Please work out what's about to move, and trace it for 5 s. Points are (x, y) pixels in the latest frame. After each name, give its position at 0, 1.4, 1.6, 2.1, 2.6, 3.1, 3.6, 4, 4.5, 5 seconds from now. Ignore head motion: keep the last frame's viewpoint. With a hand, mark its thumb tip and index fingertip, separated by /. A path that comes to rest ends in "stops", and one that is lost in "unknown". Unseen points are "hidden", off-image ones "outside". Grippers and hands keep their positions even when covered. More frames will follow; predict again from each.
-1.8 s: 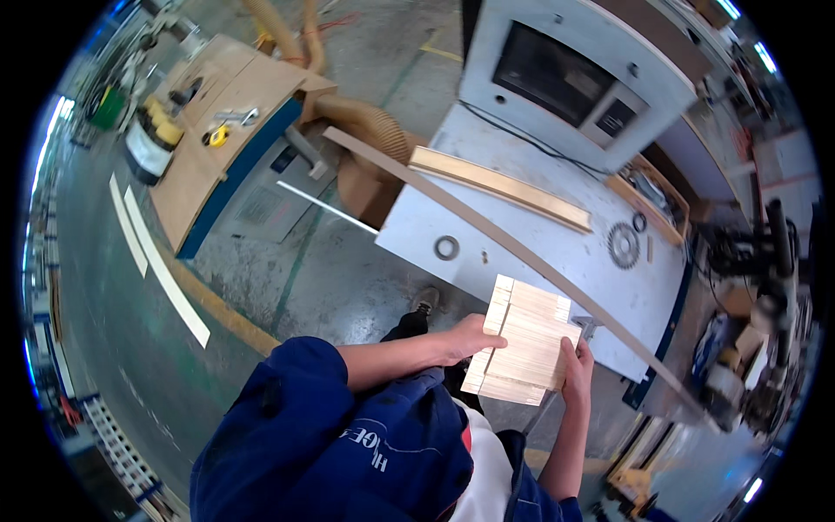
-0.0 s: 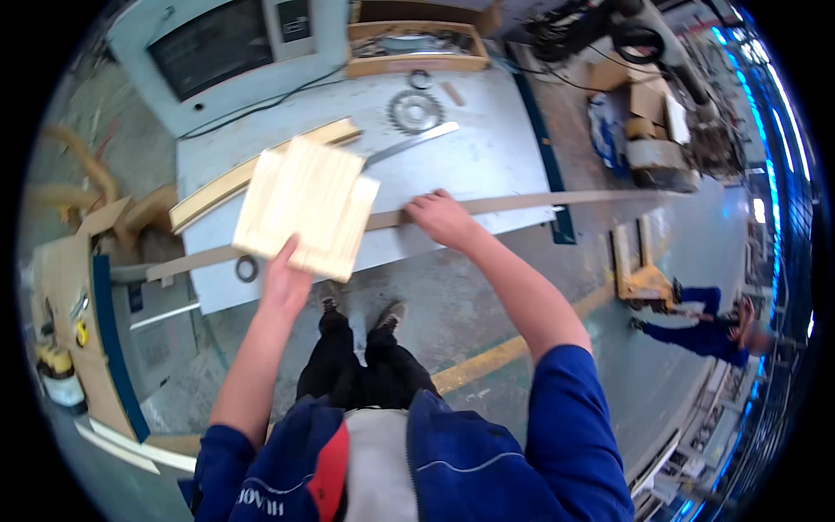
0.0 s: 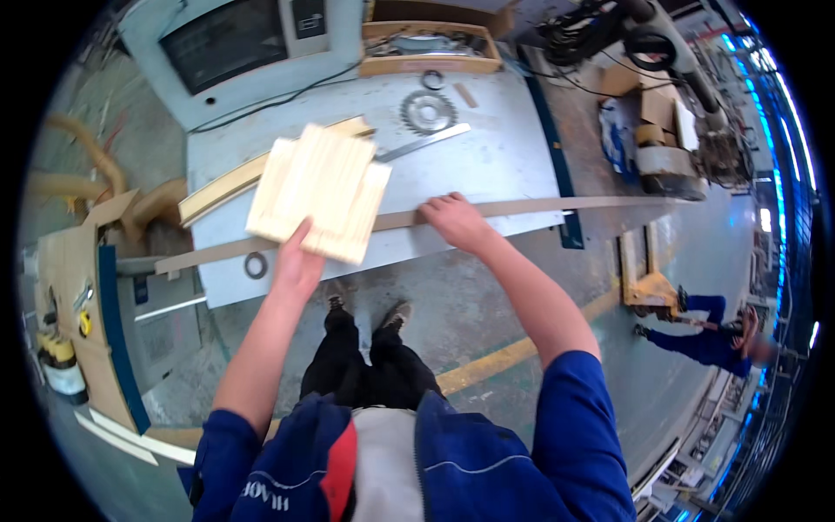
stack of light wooden panels: (320, 194) (321, 151) (321, 151) (335, 155) (315, 177) (293, 245) (360, 239) (280, 233) (308, 243) (297, 229)
long brown edge banding strip: (467, 210) (550, 217) (536, 207) (555, 199) stops
short brown edge banding strip: hidden (349, 247) (295, 268) (197, 309) (157, 315) (182, 267) (187, 288) (192, 302) (250, 249) (261, 255)
left hand: (307, 221)/(308, 210) (353, 265)/(345, 279) (339, 310)/(310, 314) (265, 274)/(257, 255) (268, 194)/(257, 197) (248, 281)/(240, 281) (278, 324)/(278, 331) (179, 333)/(186, 332) (234, 276)/(227, 278) (234, 264)/(241, 239)
right hand: (434, 218)/(423, 209) (370, 247)/(370, 242) (377, 234)/(382, 224) (358, 160)/(393, 150) (340, 182)/(356, 174) (317, 258)/(339, 242) (379, 262)/(406, 255) (300, 247)/(325, 241) (313, 275)/(333, 245) (324, 250)/(341, 226)

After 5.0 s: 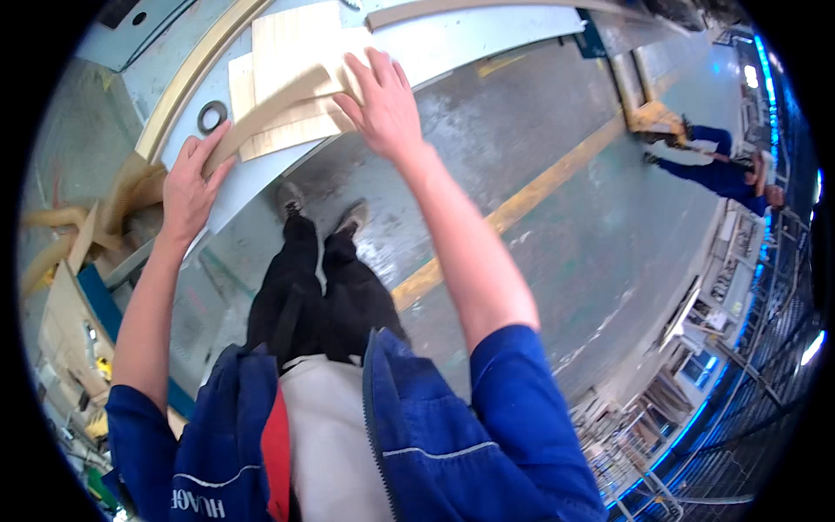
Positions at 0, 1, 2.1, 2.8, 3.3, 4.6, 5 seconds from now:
stack of light wooden panels: (298, 78) (304, 74) (312, 79) (317, 82) (322, 81) (320, 93) (320, 93)
short brown edge banding strip: (261, 116) (294, 123) (299, 120) (313, 128) (319, 129) (321, 125) (314, 125)
left hand: (226, 158)/(225, 121) (277, 155)/(282, 127) (293, 97)/(325, 24) (287, 119)/(328, 38) (319, 101)/(331, 76) (320, 105)/(324, 82) (312, 107)/(325, 84)
right hand: (342, 87)/(358, 52) (341, 131)/(359, 138) (335, 127)/(344, 137) (322, 126)/(329, 132) (318, 122)/(330, 126) (289, 133)/(365, 125) (288, 130)/(360, 123)

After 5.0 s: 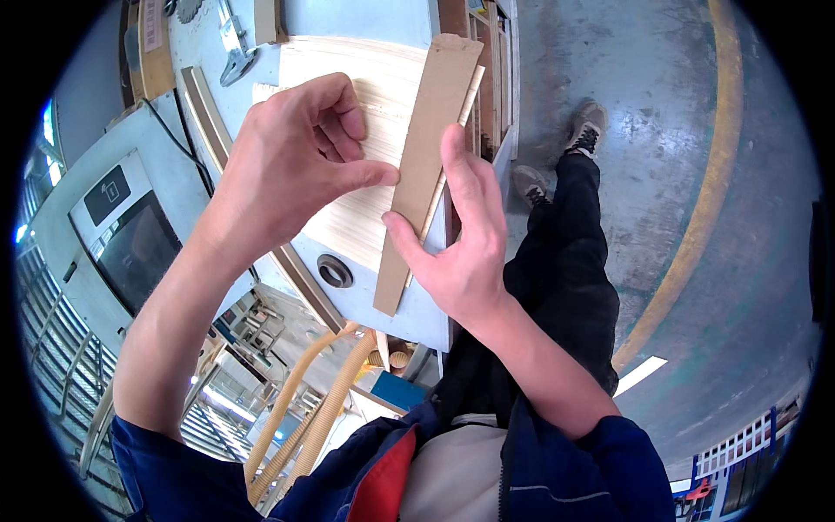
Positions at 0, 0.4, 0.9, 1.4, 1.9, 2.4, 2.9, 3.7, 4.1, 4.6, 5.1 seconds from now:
short brown edge banding strip: (424, 170) (423, 168) (422, 170) (444, 171) (466, 166) (445, 151) (438, 150) (535, 175) (662, 168) (501, 235) (427, 167)
left hand: (381, 172)/(346, 143) (382, 175)/(345, 144) (381, 172)/(343, 142) (379, 171)/(342, 140) (377, 168)/(340, 141) (387, 193)/(365, 166) (379, 191)/(359, 166) (364, 195)/(376, 172) (364, 197)/(389, 170) (368, 199)/(385, 138) (362, 186)/(352, 96)
right hand: (399, 217)/(452, 119) (396, 217)/(450, 120) (398, 216)/(451, 117) (421, 215)/(479, 127) (440, 221)/(452, 199) (432, 211)/(451, 188) (417, 209)/(446, 180) (536, 195)/(530, 180) (684, 162)/(664, 116) (544, 251)/(526, 229) (449, 196)/(437, 190)

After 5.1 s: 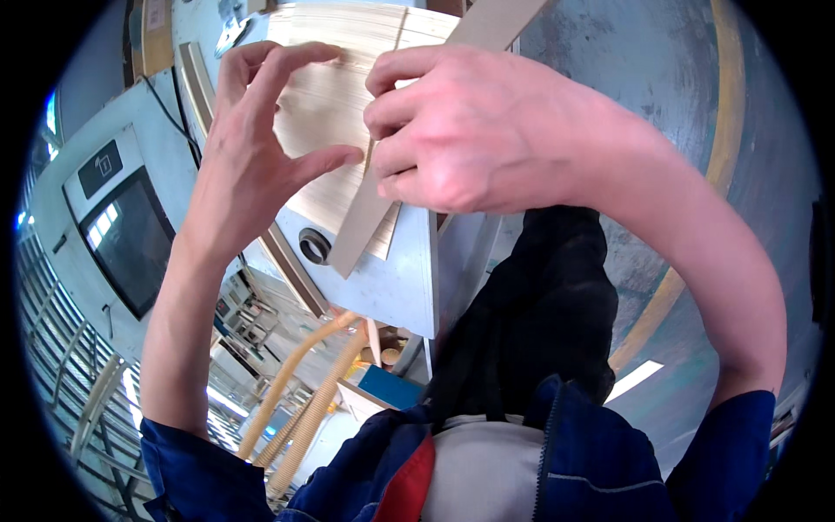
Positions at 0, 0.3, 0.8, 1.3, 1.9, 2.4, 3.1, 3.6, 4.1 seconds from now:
short brown edge banding strip: (411, 130) (408, 129) (428, 140) (401, 125) (405, 138) (384, 159) (376, 115) (398, 101) (428, 119)
left hand: (344, 154)/(335, 59) (351, 146)/(316, 59) (354, 195)/(310, 91) (354, 191)/(315, 96) (353, 199)/(314, 115) (384, 220)/(376, 178) (369, 214)/(366, 182) (358, 216)/(358, 178) (346, 215)/(364, 186)
right hand: (434, 161)/(421, 155) (439, 152)/(429, 152) (470, 152)/(432, 155) (423, 157)/(392, 141) (424, 159)/(389, 141) (405, 208)/(387, 193) (381, 195)/(444, 85) (379, 183)/(407, 122) (385, 178)/(414, 132)

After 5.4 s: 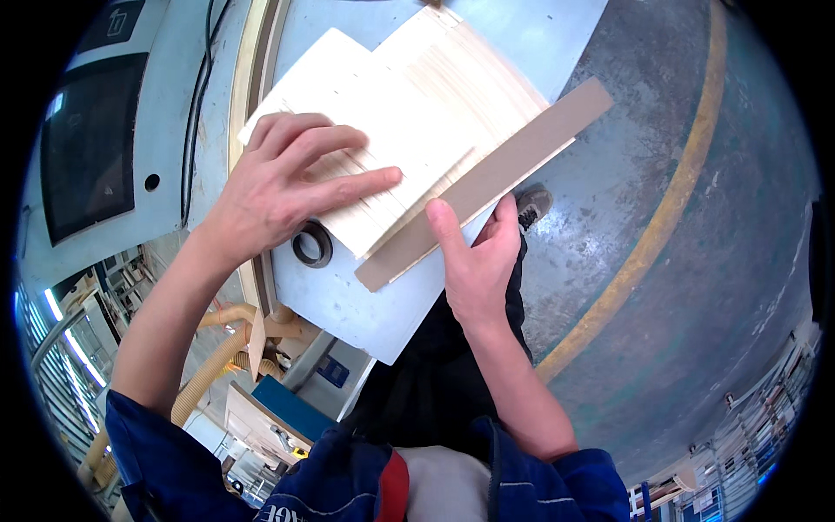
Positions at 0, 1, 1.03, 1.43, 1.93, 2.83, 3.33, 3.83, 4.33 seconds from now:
stack of light wooden panels: (402, 137) (423, 137) (426, 137) (426, 133) (424, 136) (422, 129) stops
left hand: (339, 192)/(397, 183) (386, 196)/(433, 105) (400, 201)/(440, 108) (402, 216)/(428, 107) (414, 208)/(438, 111) (428, 173)/(403, 159) (435, 172)/(411, 160) (436, 167)/(412, 158) (434, 159)/(413, 155)
right hand: (436, 203)/(466, 178) (428, 211)/(541, 170) (428, 211)/(540, 170) (427, 213)/(536, 169) (427, 209)/(526, 169) (443, 215)/(521, 170) (461, 206)/(504, 172) (461, 205)/(489, 167) (460, 204)/(485, 168)

